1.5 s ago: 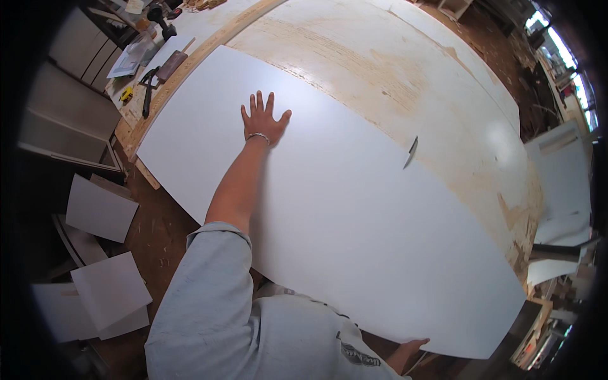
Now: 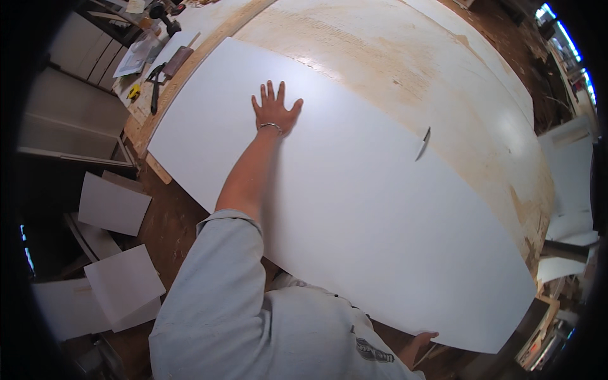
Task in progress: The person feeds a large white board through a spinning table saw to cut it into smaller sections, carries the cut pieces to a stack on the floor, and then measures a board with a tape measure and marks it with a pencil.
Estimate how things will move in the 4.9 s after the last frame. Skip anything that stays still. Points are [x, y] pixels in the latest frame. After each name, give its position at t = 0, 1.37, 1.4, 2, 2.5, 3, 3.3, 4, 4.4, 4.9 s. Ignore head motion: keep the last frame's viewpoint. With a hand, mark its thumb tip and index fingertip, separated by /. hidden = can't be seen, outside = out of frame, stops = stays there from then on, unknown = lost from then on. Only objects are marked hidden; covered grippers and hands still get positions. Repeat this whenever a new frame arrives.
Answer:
long white board: [337, 198] [339, 194] [340, 195] [345, 195] [367, 204] [361, 204] [325, 178] [312, 167] [347, 189] [356, 178]
right hand: [440, 331]/[424, 334] [492, 208]/[492, 212] [492, 208]/[492, 212] [491, 211]/[491, 215] [417, 270]/[431, 264] [282, 250]/[296, 229] [242, 243]/[262, 214] [247, 245]/[261, 221] [240, 238]/[255, 212] [245, 227]/[261, 200]

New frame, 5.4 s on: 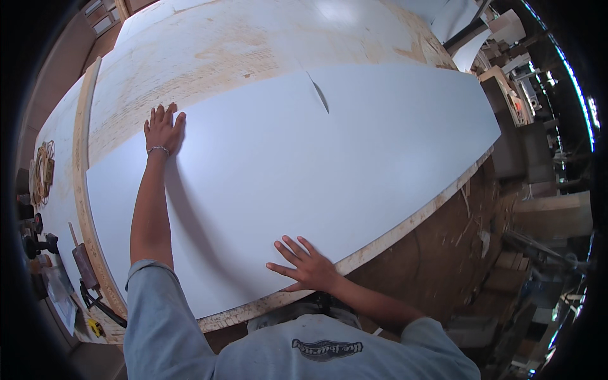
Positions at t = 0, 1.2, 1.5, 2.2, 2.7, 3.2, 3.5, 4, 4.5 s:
long white board: [299, 166] [229, 172] [251, 162] [291, 145] [249, 155] [277, 139] [280, 128] [278, 111] [236, 115]
right hand: [286, 290]/[267, 262] [258, 286]/[236, 264] [254, 284]/[229, 258] [243, 283]/[221, 253] [249, 278]/[230, 250] [248, 276]/[228, 243] [242, 268]/[222, 230] [229, 245]/[214, 206] [232, 230]/[214, 195]

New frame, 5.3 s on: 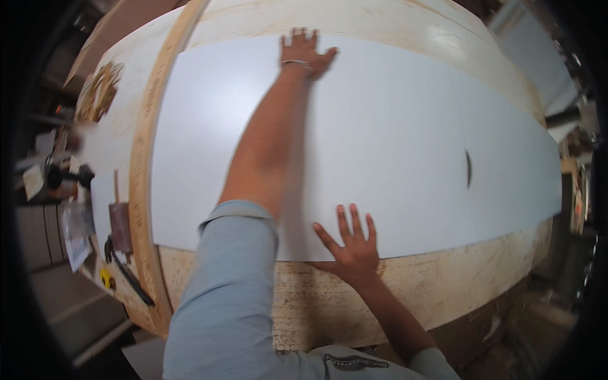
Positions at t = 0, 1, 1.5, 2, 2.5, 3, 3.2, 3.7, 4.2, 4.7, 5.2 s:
long white board: [380, 147] [410, 150] [381, 126] [411, 131] [400, 125] [403, 125] [422, 125] [420, 123] [504, 128] stops
short white cut panel: hidden hidden hidden hidden hidden hidden hidden hidden [355, 105] [356, 82] [347, 32]
left hand: [336, 50]/[315, 28] [319, 37]/[300, 17] [338, 39]/[318, 21] [324, 32]/[308, 17] [305, 31]/[291, 15] [342, 31]/[328, 15] [319, 27]/[313, 10] [304, 19]/[311, 11] [303, 17]/[310, 11] [300, 18]/[305, 11] [287, 122]/[282, 97]
right hand: [312, 263]/[316, 221] [299, 245]/[311, 197] [314, 240]/[318, 195] [303, 243]/[314, 192] [303, 234]/[310, 186] [321, 223]/[331, 176] [321, 219]/[332, 171] [309, 213]/[324, 158] [308, 209]/[324, 149] [312, 162]/[325, 117] [312, 90]/[324, 71]

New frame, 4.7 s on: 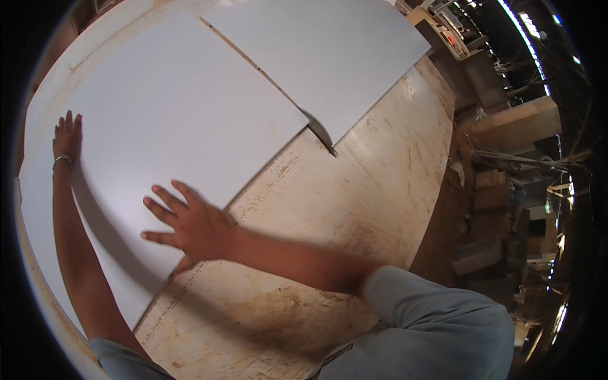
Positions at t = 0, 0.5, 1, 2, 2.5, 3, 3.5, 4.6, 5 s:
long white board: [323, 57] [323, 57] [323, 57] [323, 57] [323, 57] [363, 35] [374, 48] [435, 81] [441, 78]
short white cut panel: [161, 128] [114, 100] [86, 100] stops
left hand: [77, 125]/[78, 112] [135, 250]/[112, 235] [216, 340]/[190, 335] [460, 169]/[452, 169] [438, 98]/[433, 88] [442, 95]/[435, 86] [439, 93]/[434, 86] [425, 165]/[420, 166] [415, 167]/[413, 166]
right hand: [177, 274]/[145, 230] [120, 208]/[113, 179] [337, 334]/[323, 329] [451, 216]/[448, 218] [470, 118]/[467, 119] [419, 45]/[411, 48] [423, 58]/[417, 59] [440, 109]/[437, 96] [441, 110]/[435, 96]

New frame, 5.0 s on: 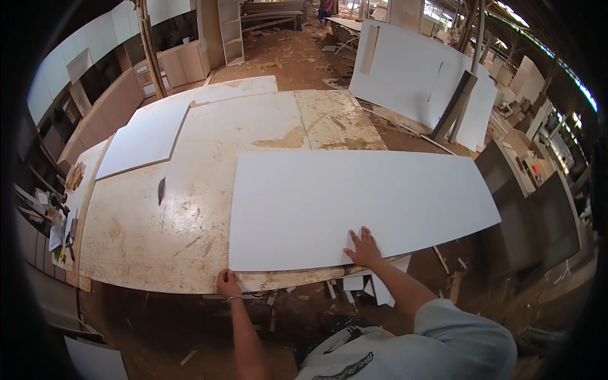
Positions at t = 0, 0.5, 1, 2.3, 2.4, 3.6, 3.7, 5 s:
long white board: [366, 204] [343, 202] [315, 206] [429, 205] stops
short white cut panel: [144, 138] [144, 138] [144, 138] [141, 154] [140, 156] [55, 160] [74, 166] hidden
left hand: [229, 271]/[228, 270] [232, 272]/[232, 274] [242, 278]/[241, 279] [110, 215]/[107, 208] [110, 215]/[107, 208] [90, 198]/[103, 199] [83, 200]/[94, 196] [99, 355]/[93, 339]
right hand: [344, 249]/[353, 229] [347, 252]/[356, 231] [350, 241]/[358, 230] [176, 137]/[188, 137] [177, 139]/[189, 139] [66, 141]/[74, 134] [50, 169]/[59, 156] unknown

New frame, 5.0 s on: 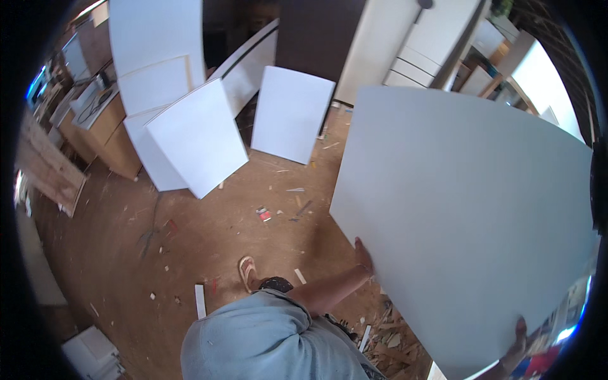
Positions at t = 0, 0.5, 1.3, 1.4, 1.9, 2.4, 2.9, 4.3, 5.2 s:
short white cut panel: [461, 209] [243, 191] [182, 132] [183, 130] [186, 133] [181, 132] [174, 141] stops
left hand: [361, 236]/[383, 234] [244, 193]/[260, 191] [189, 178]/[184, 175] [182, 210]/[181, 209] [219, 206]/[223, 207] [272, 194]/[273, 196] [246, 238]/[234, 227] outside outside
right hand: [523, 321]/[534, 308] [258, 182]/[252, 173] [197, 107]/[192, 107] [196, 107]/[191, 107] [192, 114]/[186, 112] [186, 113]/[183, 115] [242, 237]/[239, 241] outside unknown

